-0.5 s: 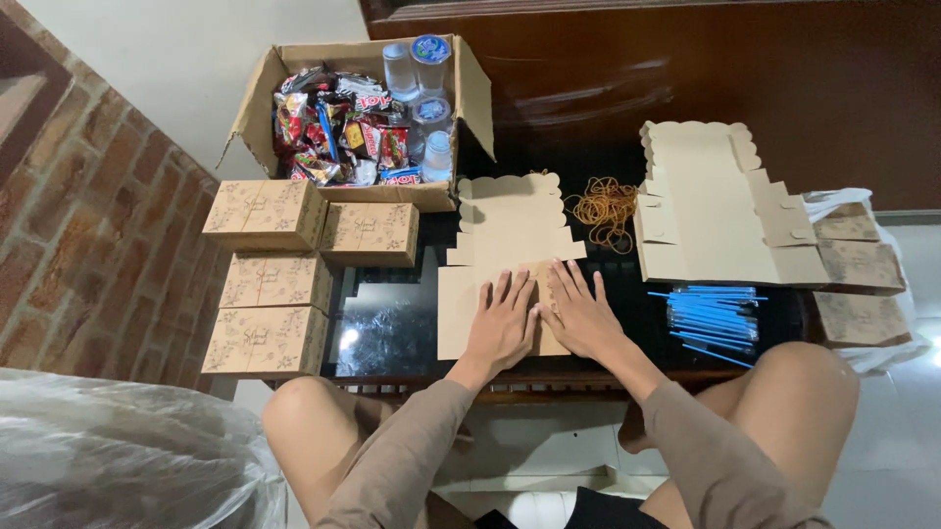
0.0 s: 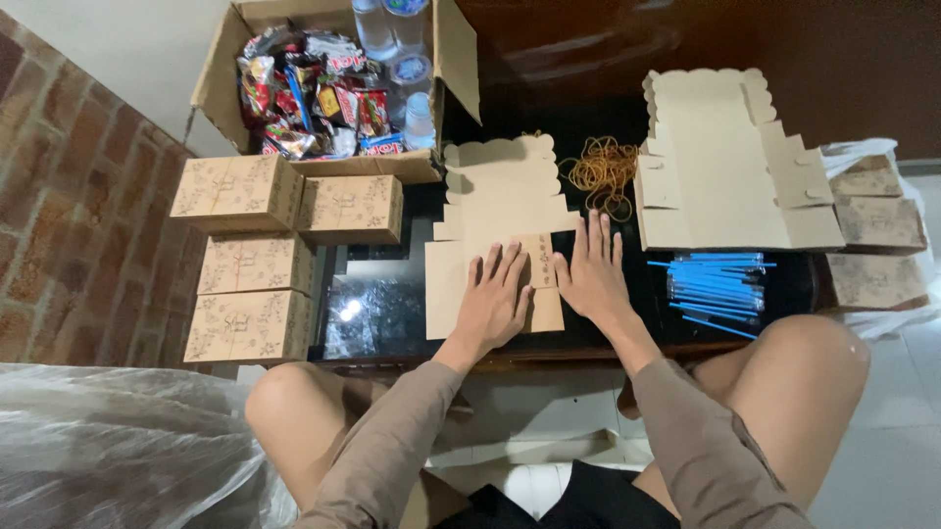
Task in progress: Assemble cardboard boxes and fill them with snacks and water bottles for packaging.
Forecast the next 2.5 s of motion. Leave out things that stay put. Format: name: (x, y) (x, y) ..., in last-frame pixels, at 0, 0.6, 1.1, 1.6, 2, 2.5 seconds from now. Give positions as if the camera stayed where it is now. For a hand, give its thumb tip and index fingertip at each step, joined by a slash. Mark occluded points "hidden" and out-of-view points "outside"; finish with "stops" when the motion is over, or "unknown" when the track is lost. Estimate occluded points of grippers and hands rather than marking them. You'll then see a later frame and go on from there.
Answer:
right hand: (556, 256)/(578, 221) (539, 261)/(539, 236) (540, 275)/(537, 244) (542, 250)/(537, 216) (539, 247)/(568, 208) (541, 249)/(535, 208)

